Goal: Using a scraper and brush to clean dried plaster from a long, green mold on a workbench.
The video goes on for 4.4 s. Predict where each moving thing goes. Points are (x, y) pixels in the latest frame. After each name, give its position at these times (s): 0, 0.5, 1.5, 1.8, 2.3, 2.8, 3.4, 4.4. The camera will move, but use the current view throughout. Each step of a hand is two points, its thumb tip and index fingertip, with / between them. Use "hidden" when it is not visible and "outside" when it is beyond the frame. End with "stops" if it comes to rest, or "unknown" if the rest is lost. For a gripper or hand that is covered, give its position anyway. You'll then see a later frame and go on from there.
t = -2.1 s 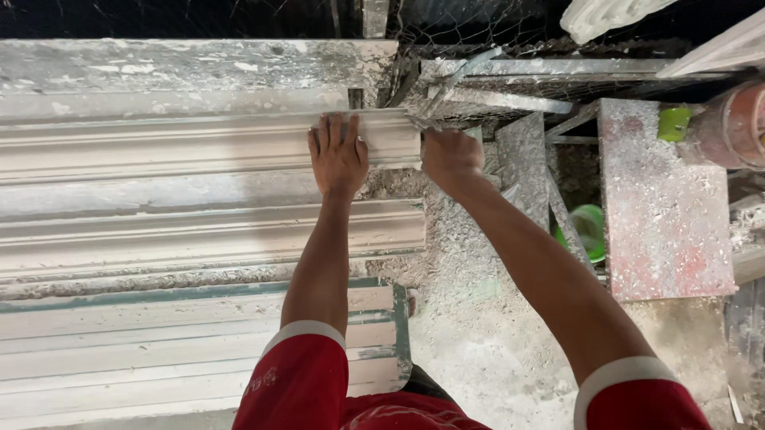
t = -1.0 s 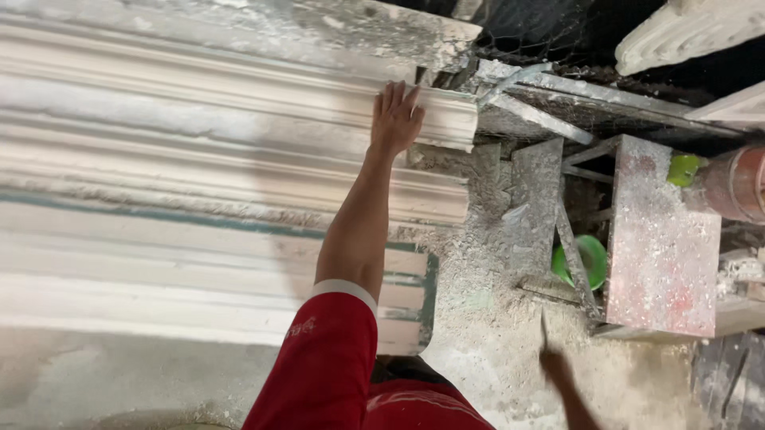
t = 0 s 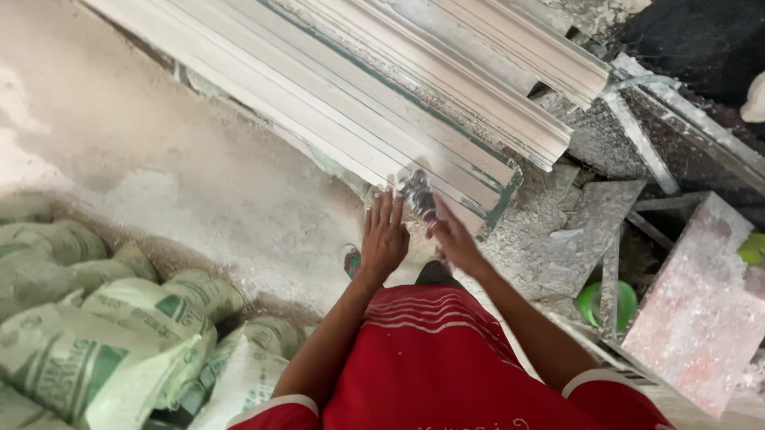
metal scraper with purple handle: (422, 203) (498, 260) (431, 217) (388, 190) (335, 154) (370, 192) (245, 92) (136, 26)
left hand: (403, 229)/(401, 196) (491, 261)/(492, 242) (426, 223)/(423, 207) (391, 199)/(381, 181) (339, 170)/(333, 154) (368, 203)/(365, 182) (246, 105)/(240, 82) (149, 48)/(139, 23)
right hand: (433, 220)/(439, 192) (507, 274)/(500, 249) (438, 235)/(429, 212) (393, 207)/(382, 184) (340, 168)/(334, 149) (382, 211)/(379, 191) (245, 103)/(245, 88) (136, 40)/(136, 21)

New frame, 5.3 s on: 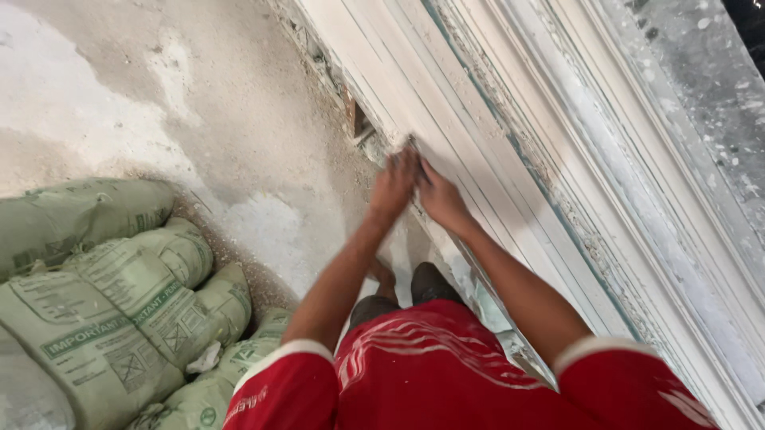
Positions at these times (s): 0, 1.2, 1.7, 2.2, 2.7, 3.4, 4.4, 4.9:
metal scraper with purple handle: (415, 158) outside outside outside outside outside outside outside
left hand: (408, 174)/(414, 152) (306, 17)/outside outside outside outside outside outside outside
right hand: (422, 183)/(422, 157) outside outside outside outside outside outside outside

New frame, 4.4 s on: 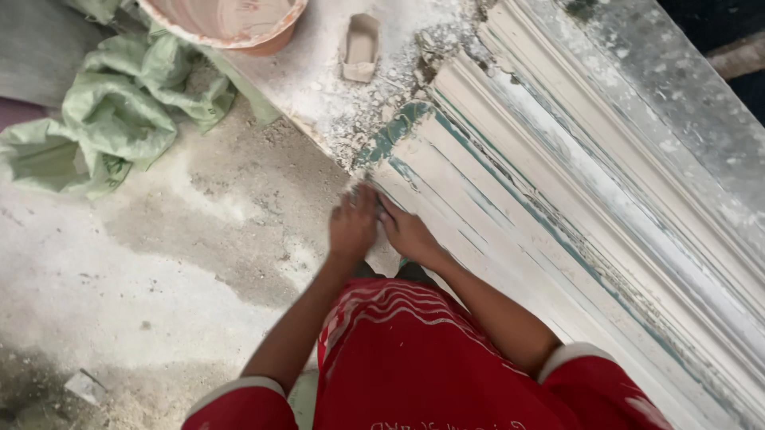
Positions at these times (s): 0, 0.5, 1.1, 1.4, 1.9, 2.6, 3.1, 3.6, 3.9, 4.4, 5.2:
metal scraper with purple handle: (375, 201) (467, 234) (425, 182) (442, 217) (493, 231) (446, 207) (463, 210) (537, 289) (487, 237) (594, 351) (652, 413)
left hand: (370, 209)/(370, 185) (458, 239)/(463, 221) (418, 186)/(423, 167) (431, 222)/(442, 203) (486, 239)/(513, 213) (426, 208)/(445, 230) (442, 209)/(456, 233) (526, 293)/(522, 306) (469, 233)/(476, 258) (572, 352)/(580, 366) (641, 406)/(642, 424)
right hand: (383, 216)/(377, 194) (469, 250)/(469, 226) (427, 197)/(427, 175) (448, 232)/(450, 214) (443, 279)/(445, 256) (480, 285)/(465, 285) (481, 287)/(466, 285) (481, 289)/(466, 286) (520, 334)/(510, 334) (514, 331)/(505, 330) (540, 361)/(527, 359)

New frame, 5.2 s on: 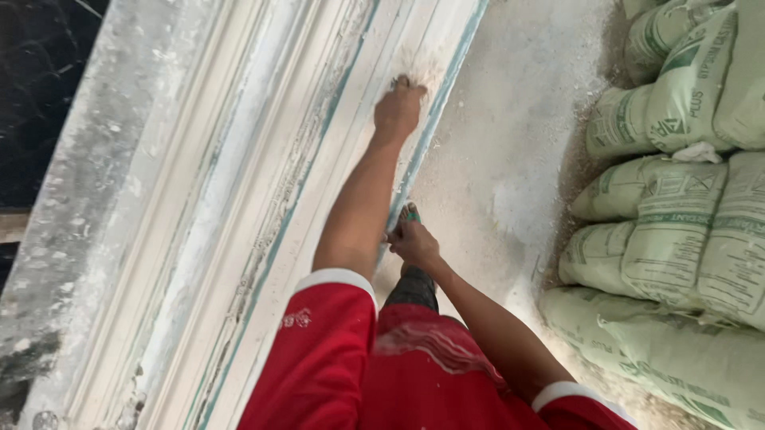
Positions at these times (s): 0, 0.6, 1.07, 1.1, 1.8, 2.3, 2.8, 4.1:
metal scraper with purple handle: (405, 88) (391, 101) (398, 89) (400, 87) outside outside outside outside
left hand: (402, 106)/(423, 89) (393, 124)/(411, 100) (398, 107)/(421, 85) (396, 112)/(419, 89) outside outside outside outside
right hand: (393, 237)/(395, 250) (433, 126)/(436, 139) (482, 59)/(484, 79) (486, 53)/(487, 74) outside outside outside outside

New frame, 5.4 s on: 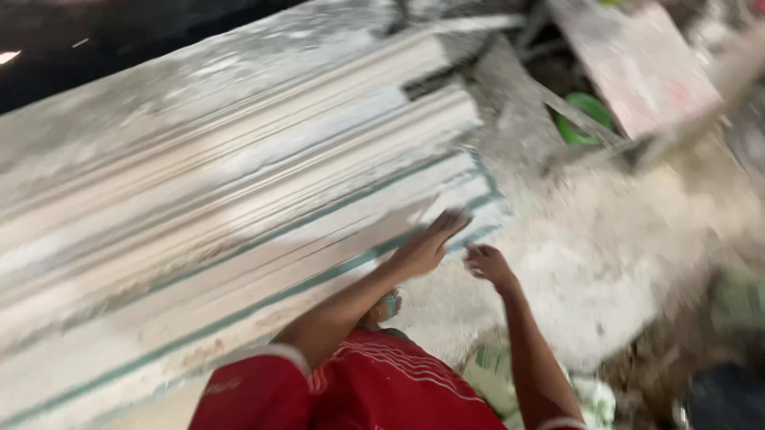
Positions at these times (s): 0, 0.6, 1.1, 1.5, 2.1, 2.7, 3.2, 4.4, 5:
metal scraper with purple handle: (449, 222) outside outside outside outside outside outside outside outside
left hand: (445, 244)/(473, 213) outside outside outside outside outside outside outside outside
right hand: (470, 247)/(468, 253) (247, 379)/(250, 376) outside outside outside outside outside outside outside

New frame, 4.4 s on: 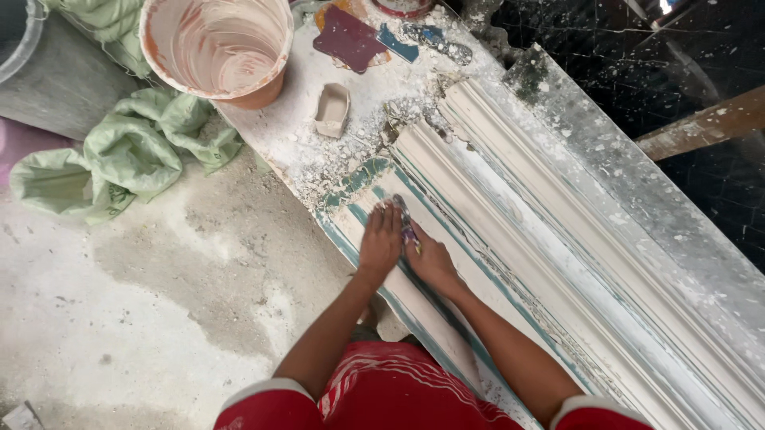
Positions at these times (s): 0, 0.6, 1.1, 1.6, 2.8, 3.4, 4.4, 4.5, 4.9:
metal scraper with purple handle: (404, 221) (401, 212) (396, 204) (458, 295) (466, 292) (469, 283) (594, 429) outside (541, 370)
left hand: (398, 229)/(399, 207) (392, 218)/(394, 198) (387, 205)/(392, 187) (444, 313)/(450, 282) (449, 293)/(455, 308) (458, 295)/(464, 299) outside outside (523, 362)/(531, 382)
right hand: (406, 243)/(407, 222) (402, 230)/(405, 214) (393, 221)/(399, 204) (452, 324)/(451, 312) (474, 352)/(511, 401) (478, 354)/(514, 404) (509, 393)/outside (513, 394)/outside (513, 398)/outside

